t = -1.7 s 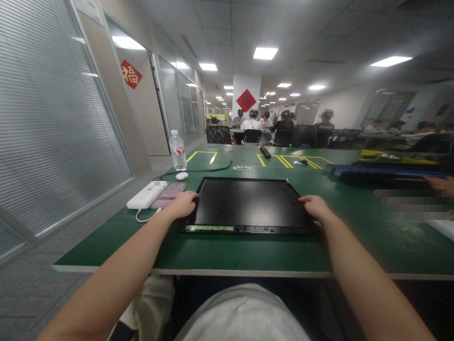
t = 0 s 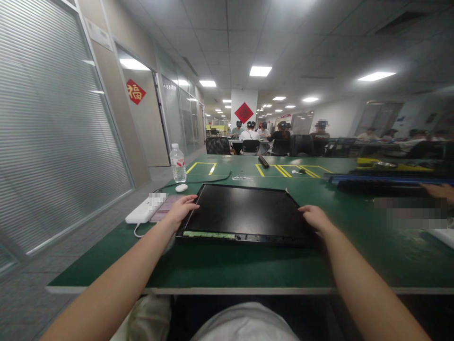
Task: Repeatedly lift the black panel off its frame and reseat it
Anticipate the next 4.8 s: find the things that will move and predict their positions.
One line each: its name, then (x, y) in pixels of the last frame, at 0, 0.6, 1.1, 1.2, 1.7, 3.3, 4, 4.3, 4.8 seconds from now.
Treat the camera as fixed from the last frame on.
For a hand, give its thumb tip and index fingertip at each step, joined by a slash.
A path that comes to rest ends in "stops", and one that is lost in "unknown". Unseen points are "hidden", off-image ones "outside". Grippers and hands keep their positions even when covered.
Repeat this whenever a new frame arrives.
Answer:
black flat panel: (245, 209) (246, 210) (246, 208) (246, 208) (248, 208) (262, 198) (319, 194) (324, 197) (317, 196)
left hand: (199, 208)/(198, 197) (204, 212)/(203, 200) (204, 212)/(204, 198) (205, 211)/(204, 198) (205, 211)/(204, 198) (205, 199)/(204, 195) (205, 217)/(206, 208) (205, 217)/(207, 210) (204, 217)/(207, 211)
right hand: (305, 216)/(297, 212) (306, 216)/(297, 212) (306, 217)/(296, 211) (306, 218)/(297, 211) (306, 217)/(297, 211) (315, 195)/(314, 196) (336, 199)/(345, 202) (335, 202)/(346, 203) (323, 203)/(333, 202)

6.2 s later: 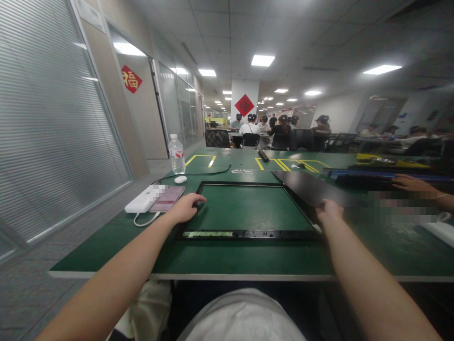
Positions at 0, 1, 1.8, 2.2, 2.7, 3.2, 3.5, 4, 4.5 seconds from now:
black flat panel: (314, 190) (269, 181) (242, 190) (239, 190) (240, 194) (241, 197) (241, 198) (243, 199) (244, 200)
left hand: (193, 210)/(206, 202) (199, 183)/(201, 186) (191, 186)/(196, 176) (192, 189)/(197, 179) (196, 193)/(196, 185) (200, 196)/(198, 188) (200, 197)/(199, 190) (202, 200)/(201, 193) (203, 202)/(202, 195)
right hand: (319, 200)/(330, 198) (319, 188)/(320, 184) (297, 197)/(292, 193) (301, 199)/(298, 191) (302, 196)/(298, 193) (302, 195)/(300, 195) (302, 196)/(301, 196) (300, 197)/(301, 197) (302, 199)/(300, 199)

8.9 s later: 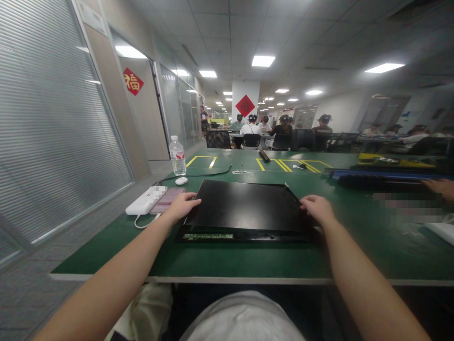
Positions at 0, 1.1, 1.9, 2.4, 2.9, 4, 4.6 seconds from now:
left hand: (205, 202)/(202, 198) (203, 206)/(199, 207) (202, 206)/(201, 207) (203, 203)/(202, 193) (201, 227)/(210, 205) (194, 230)/(213, 207) (192, 231)/(209, 204)

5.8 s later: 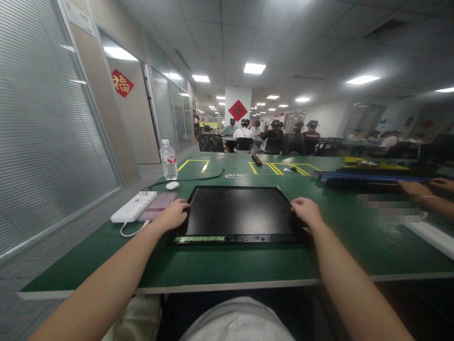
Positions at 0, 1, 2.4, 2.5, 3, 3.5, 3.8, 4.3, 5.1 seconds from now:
left hand: (183, 212)/(191, 208) (187, 213)/(193, 207) (192, 214)/(194, 204) (190, 213)/(195, 204) (185, 213)/(195, 200) (189, 206)/(192, 195) (195, 205)/(190, 196) (197, 209)/(196, 200) (195, 203)/(195, 195)

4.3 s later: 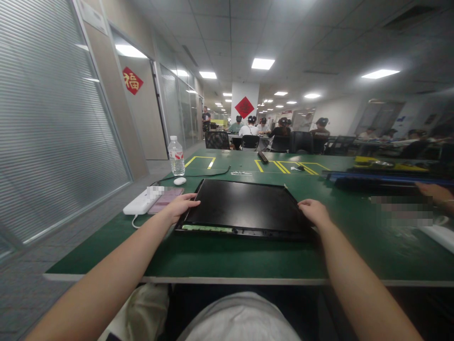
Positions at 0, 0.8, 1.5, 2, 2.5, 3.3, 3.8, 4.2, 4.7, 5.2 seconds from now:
black flat panel: (244, 205) (242, 201) (244, 192) (247, 188) (262, 193) (320, 193) (316, 192) (314, 192) (311, 192) (310, 193)
left hand: (204, 204)/(203, 196) (203, 198)/(202, 190) (203, 193)/(204, 180) (193, 187)/(195, 178) (189, 181)/(198, 186) (206, 209)/(204, 201) (203, 210)/(204, 204) stops
right hand: (301, 207)/(297, 207) (300, 207)/(296, 204) (298, 200)/(296, 204) (304, 187)/(298, 190) (313, 190)/(311, 193) (335, 195)/(341, 198) (328, 198)/(336, 198) (323, 200)/(329, 199) (319, 203)/(323, 199) (318, 202)/(322, 197)

